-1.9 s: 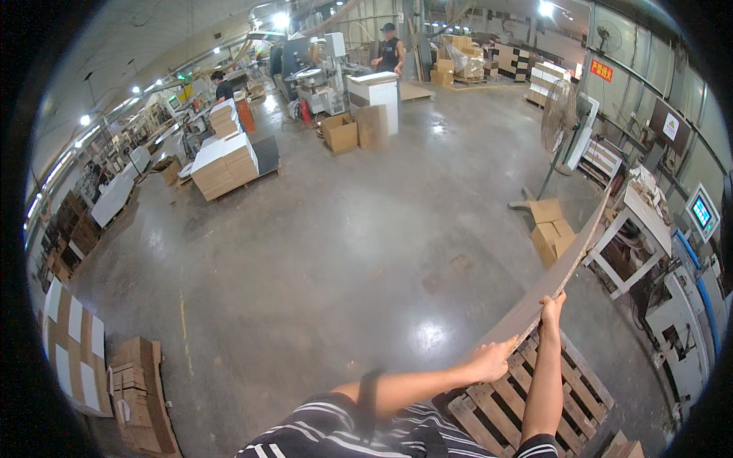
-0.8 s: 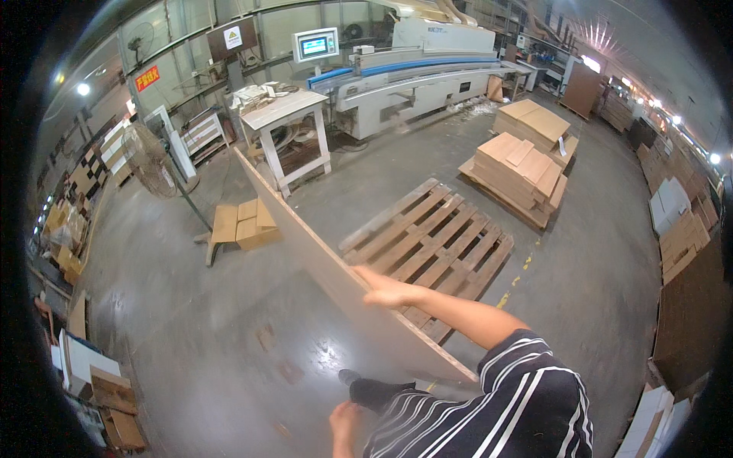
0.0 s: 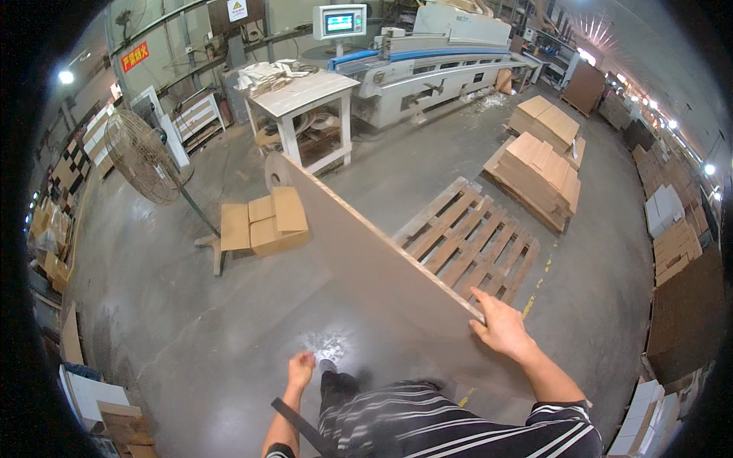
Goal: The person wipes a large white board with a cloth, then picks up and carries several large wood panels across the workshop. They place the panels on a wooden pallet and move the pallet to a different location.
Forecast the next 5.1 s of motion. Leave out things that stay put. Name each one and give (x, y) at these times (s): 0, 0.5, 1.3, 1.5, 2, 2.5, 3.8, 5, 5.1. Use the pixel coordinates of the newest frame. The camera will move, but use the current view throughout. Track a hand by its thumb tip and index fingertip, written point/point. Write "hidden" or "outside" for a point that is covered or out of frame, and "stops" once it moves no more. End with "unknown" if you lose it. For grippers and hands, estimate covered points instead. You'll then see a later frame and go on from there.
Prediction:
large brown wood panel: (395, 292) (376, 289) (372, 246) (354, 229) (351, 226) (360, 250) (440, 344) (578, 422) (582, 421)
left hand: (313, 360)/(312, 356) (265, 217)/(258, 205) (289, 169)/(297, 187) (283, 153)/(290, 170) (293, 135)/(300, 125) (337, 219)/(361, 210) (406, 322)/(412, 322) (560, 419)/(561, 417) (562, 419)/(565, 417)
right hand: (475, 323)/(478, 289) (406, 318)/(424, 321) (413, 305)/(435, 311) (387, 280)/(406, 287) (345, 227)/(361, 226) (390, 332)/(414, 351) (518, 447)/(504, 427) (614, 434)/(602, 430) (619, 429)/(607, 426)

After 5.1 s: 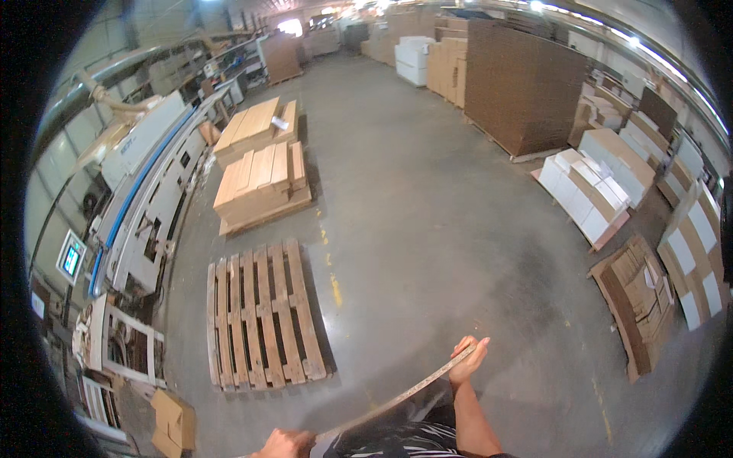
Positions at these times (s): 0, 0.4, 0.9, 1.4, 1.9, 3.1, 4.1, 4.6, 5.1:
large brown wood panel: (344, 428) (390, 389) (407, 340) (402, 279) (392, 237) (374, 111) (349, 87) (347, 77) (338, 71)
left hand: (311, 443)/(311, 440) (367, 407)/(368, 403) (374, 379)/(373, 374) (411, 347)/(406, 336) (423, 246)/(412, 237) (386, 117)/(385, 114) (358, 90)/(355, 89) (350, 81)/(349, 81) (341, 73)/(340, 73)
right hand: (490, 340)/(462, 355) (514, 281)/(493, 301) (482, 246)/(477, 266) (427, 189)/(424, 209) (411, 144)/(409, 158) (390, 92)/(387, 100) (352, 78)/(353, 83) (348, 71)/(348, 75) (338, 66)/(338, 70)

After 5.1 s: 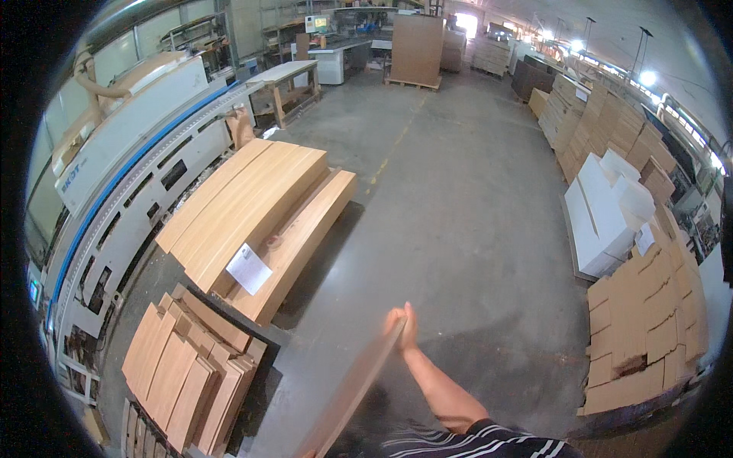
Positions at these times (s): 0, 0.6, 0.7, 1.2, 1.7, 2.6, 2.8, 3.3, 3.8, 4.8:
large brown wood panel: (349, 398) (389, 276) (399, 249) (422, 184) (425, 139) (430, 104) (427, 101) (425, 91) (424, 80) (413, 63)
left hand: outside (356, 333)/(355, 319) (375, 294)/(377, 283) (414, 195)/(408, 195) (419, 144)/(417, 143) (433, 108)/(431, 107) (431, 101)/(429, 100) (428, 87)/(426, 87) (429, 77)/(427, 77) (417, 63)/(416, 63)
right hand: (408, 302)/(394, 328) (427, 204)/(417, 223) (435, 189)/(427, 206) (442, 141)/(437, 153) (439, 113)/(436, 122) (427, 91)/(428, 97) (426, 87)/(427, 92) (427, 77)/(426, 82) (425, 70)/(424, 74) (428, 62)/(425, 63)

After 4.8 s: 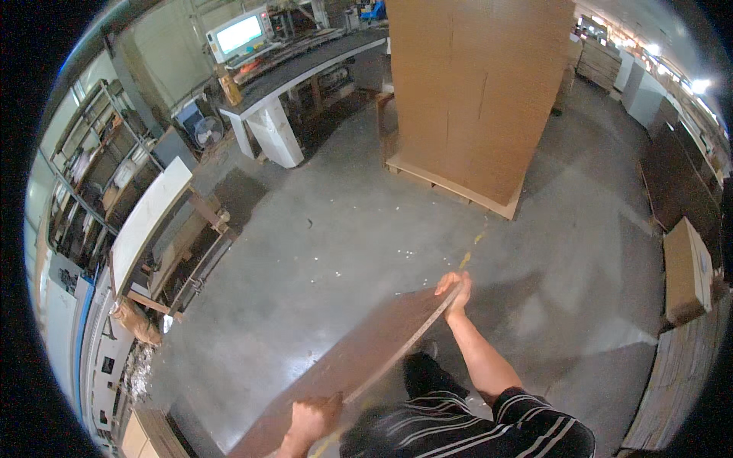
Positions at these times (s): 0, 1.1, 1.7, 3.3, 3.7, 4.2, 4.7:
large brown wood panel: (344, 366) (434, 159) (451, 128) (408, 118) hidden hidden hidden
left hand: (340, 408)/(341, 400) (464, 206)/(466, 204) (498, 124)/(500, 110) (370, 317)/(371, 320) (376, 348)/(379, 351) (352, 374)/(356, 373) (285, 441)/(287, 442)
right hand: (467, 271)/(448, 289) (594, 241)/(576, 240) (602, 183)/(595, 184) (416, 212)/(418, 209) (317, 247)/(324, 241) (226, 345)/(230, 341) (248, 361)/(250, 355)

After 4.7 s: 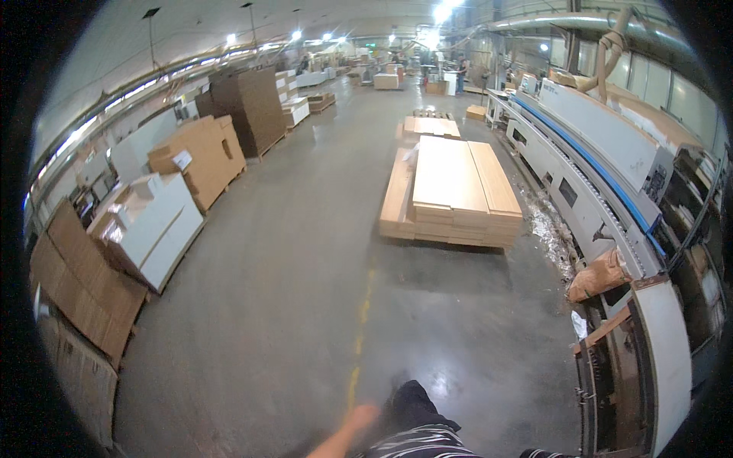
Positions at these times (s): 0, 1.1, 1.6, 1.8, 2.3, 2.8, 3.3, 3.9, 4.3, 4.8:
left hand: (374, 416)/(374, 413) (318, 266)/(319, 268) (313, 233)/(314, 236) (316, 211)/(317, 215) (314, 165)/(313, 169) (331, 144)/(328, 149) (346, 135)/(343, 138) (357, 128)/(355, 131) (356, 131)/(354, 133) (376, 117)/(375, 118)
right hand: (468, 446)/(471, 449) (409, 317)/(412, 321) (369, 196)/(370, 198) (359, 175)/(359, 177) (381, 217)/(382, 221) (372, 148)/(373, 152) (385, 156)/(388, 159) (387, 135)/(389, 138) (392, 116)/(393, 119) (401, 126)/(400, 127)

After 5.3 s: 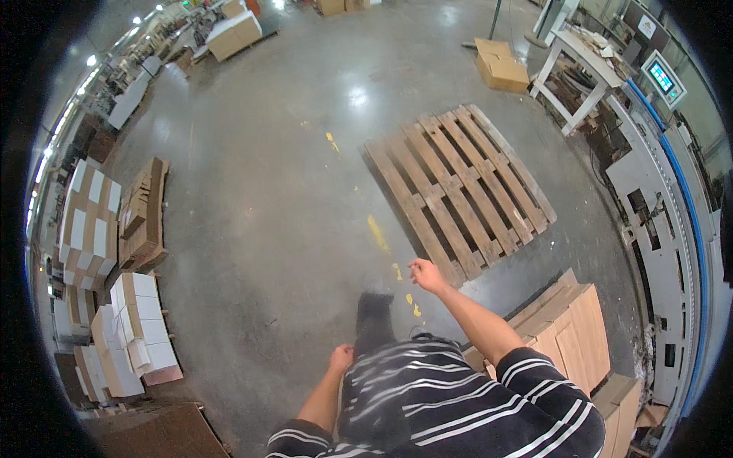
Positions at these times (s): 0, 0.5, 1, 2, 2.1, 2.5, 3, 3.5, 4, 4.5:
slatted wooden pallet: (460, 189) (460, 189) (460, 189) (448, 185) (448, 179) (448, 162) (413, 191) (379, 263) (360, 311) (367, 335)
left hand: (352, 350)/(351, 348) (325, 275)/(322, 275) (323, 224)/(320, 209) (315, 201)/(308, 193) (318, 200)/(311, 194) (321, 206)/(317, 202) (317, 198)/(319, 192) (341, 256)/(338, 247) (314, 280)/(315, 268) (301, 308)/(302, 297)
right hand: (415, 269)/(412, 269) (433, 249)/(432, 252) (412, 218)/(418, 225) (416, 214)/(419, 227) (415, 211)/(418, 224) (418, 190)/(418, 205) (390, 228)/(394, 246) (343, 267)/(346, 276) (315, 340)/(319, 340) (213, 371)/(217, 375)

